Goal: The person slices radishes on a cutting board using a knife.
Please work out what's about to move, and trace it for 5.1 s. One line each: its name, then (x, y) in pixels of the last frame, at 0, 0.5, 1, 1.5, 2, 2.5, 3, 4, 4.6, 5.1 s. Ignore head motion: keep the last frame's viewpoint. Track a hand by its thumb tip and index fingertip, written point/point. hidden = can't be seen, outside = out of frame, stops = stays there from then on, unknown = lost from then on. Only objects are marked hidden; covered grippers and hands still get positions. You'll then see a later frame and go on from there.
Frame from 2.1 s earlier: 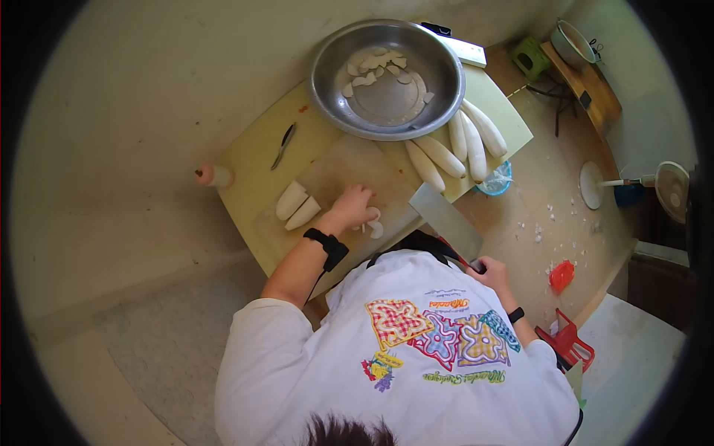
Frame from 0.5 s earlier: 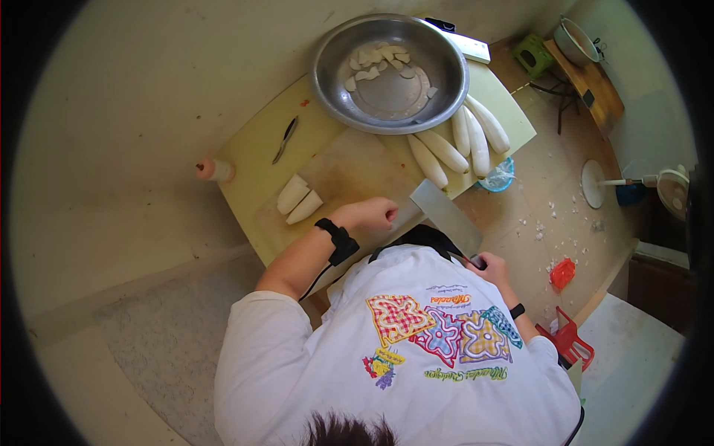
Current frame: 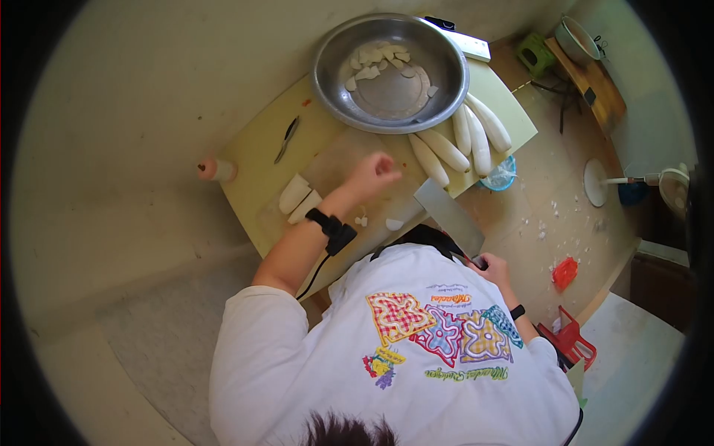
steel cleaver: (453, 222) (454, 219) (457, 220) (456, 219) (454, 220) (451, 221) (454, 219) (437, 219) (392, 198) (391, 191)
tapered white radish half: (305, 206) (305, 206) (305, 206) (305, 206) (305, 206) (305, 206) (305, 206) (304, 206) (301, 208) (331, 220)
white radish slice: (394, 224) (398, 224) (395, 90) hidden hidden hidden hidden hidden hidden hidden
small white radish sliver: (361, 221) (362, 221) (363, 222) (363, 222) (364, 224) (390, 75) hidden hidden hidden hidden
left hand: (398, 177)/(392, 164) (392, 228)/(393, 218) (400, 124)/(400, 124) (362, 215)/(355, 209) (367, 218)/(363, 215) (370, 149)/(368, 146) (364, 224)/(364, 221) (319, 212)/(310, 198) (320, 208)/(311, 196) (346, 220)/(334, 209)
right hand: (468, 264)/(479, 264) (470, 260)/(479, 261) (472, 262)/(480, 263) (471, 262)/(480, 262) (469, 263)/(479, 263) (468, 264)/(478, 264) (469, 261)/(480, 261) (459, 258)/(473, 257) (419, 221)/(435, 223) (417, 213)/(426, 209)

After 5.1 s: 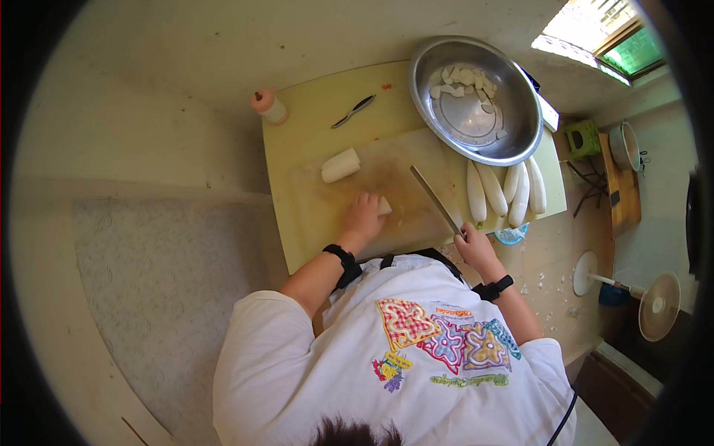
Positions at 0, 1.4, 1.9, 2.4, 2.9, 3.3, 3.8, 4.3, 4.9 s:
steel cleaver: (441, 206) (412, 223) (411, 222) (411, 220) (411, 219) (412, 220) (405, 212) stops
tapered white radish half: (377, 209) (396, 212) (399, 211) (399, 211) (400, 211) (398, 211) (399, 213) stops
left hand: (383, 214)/(376, 199) (397, 226)/(399, 212) stops
right hand: (457, 236)/(464, 236) (433, 251)/(433, 242) (433, 252)/(433, 240) (433, 252)/(433, 240) (433, 249)/(435, 243) (433, 245)/(436, 241) (426, 239)/(429, 233) stops

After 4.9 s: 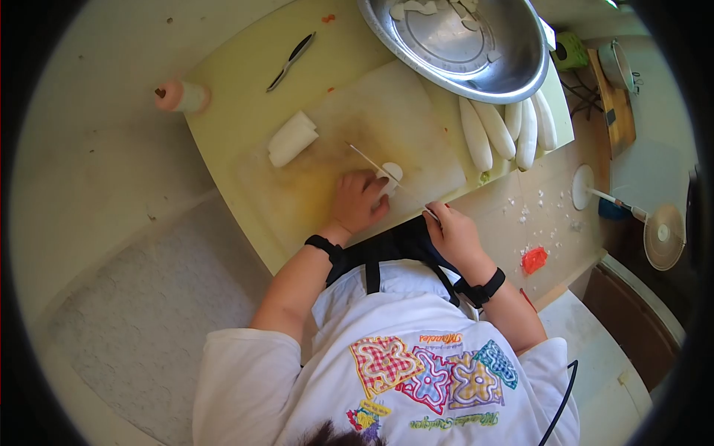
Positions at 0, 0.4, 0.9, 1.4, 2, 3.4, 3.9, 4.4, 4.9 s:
steel cleaver: (397, 184) (395, 189) (396, 187) (391, 184) (395, 184) (438, 186) (484, 193) (497, 195) (446, 203)
half-round radish slice: (392, 171) (392, 171) (392, 171) (392, 171) (392, 171) (397, 171) (395, 173) (496, 42) hidden
left hand: (383, 198)/(385, 181) (382, 199)/(385, 182) (383, 198)/(385, 183) (381, 197)/(384, 181) (383, 198)/(386, 182) (391, 173)/(394, 160) (392, 169)/(389, 165) (484, 50)/(477, 48) (376, 195)/(374, 187)
right hand: (428, 216)/(430, 209) (430, 219)/(432, 213) (431, 217)/(433, 212) (428, 212)/(434, 209) (428, 213)/(434, 210) (463, 222)/(464, 211) (500, 233)/(502, 226) (510, 236)/(510, 231) (480, 239)/(477, 220)

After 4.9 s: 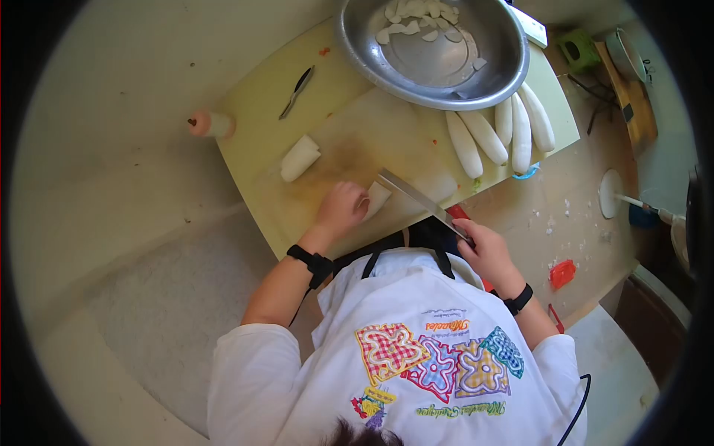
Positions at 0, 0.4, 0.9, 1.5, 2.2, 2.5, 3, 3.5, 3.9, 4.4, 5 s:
steel cleaver: (427, 206) (398, 215) (392, 207) (393, 207) (388, 201) (388, 201) (382, 197) (391, 200) (393, 201) (390, 199) (366, 185)
right hand: (463, 240)/(459, 222) (428, 252)/(424, 233) (428, 247)/(424, 226) (431, 245)/(425, 225) (429, 238)/(422, 217) (428, 238)/(422, 219) (421, 231)/(415, 213) (429, 235)/(424, 218) (431, 233)/(425, 216) (428, 229)/(421, 211) (405, 213)/(399, 198)

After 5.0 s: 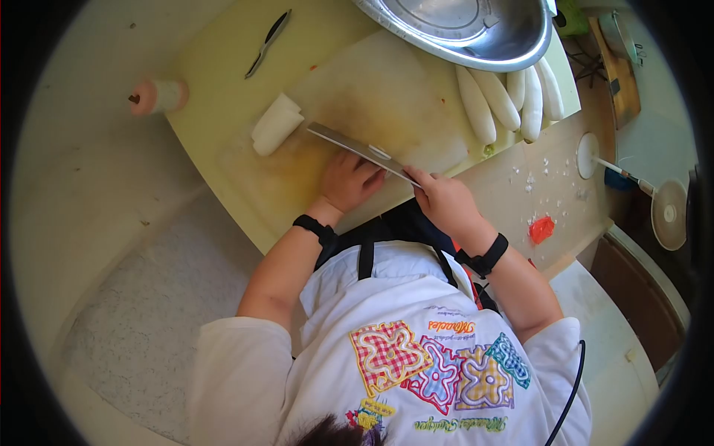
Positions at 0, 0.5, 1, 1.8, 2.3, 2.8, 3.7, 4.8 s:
steel cleaver: (367, 155) (390, 172) (397, 169) (391, 176) (389, 175) (389, 173) (406, 179) (412, 183)
tapered white radish half: (373, 162) (371, 174) (369, 186) (375, 168) stops
half-round radish slice: hidden (395, 153) (395, 139) stops
left hand: (381, 173)/(383, 162) (383, 178)/(389, 169) (385, 150)/(385, 140) (377, 182)/(377, 165) (376, 184)/(375, 164) (375, 178)/(379, 161) (375, 178)/(378, 167) (375, 179)/(378, 168)
right hand: (418, 188)/(409, 170) (429, 200)/(432, 184) (430, 202)/(440, 188) (435, 213)/(440, 200) (437, 212)/(442, 202) (438, 211)/(445, 203) (453, 219)/(457, 211) (457, 224)/(464, 218)

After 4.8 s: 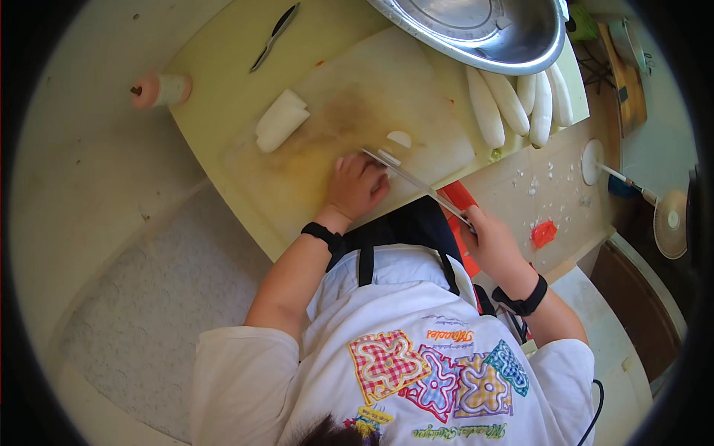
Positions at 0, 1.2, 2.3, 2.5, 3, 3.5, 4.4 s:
steel cleaver: (418, 185) (375, 157) (393, 172) (402, 181) (411, 186) (403, 189) (402, 180)
tapered white radish half: (384, 167) (382, 169) hidden hidden hidden hidden (382, 182)
half-round radish slice: hidden hidden (422, 166) (417, 165) (418, 154) (410, 153) (410, 153)
left hand: (381, 179)/(385, 169) (381, 178)/(383, 167) (386, 207)/(388, 184) (402, 192)/(403, 176) (407, 174)/(404, 159) (390, 171)/(391, 151) (374, 197)/(378, 181)
right hand: (463, 229)/(469, 223) (426, 195)/(430, 186) (433, 210)/(442, 199) (434, 216)/(447, 206) (436, 220)/(447, 208) (431, 223)/(440, 210) (446, 221)/(449, 208)

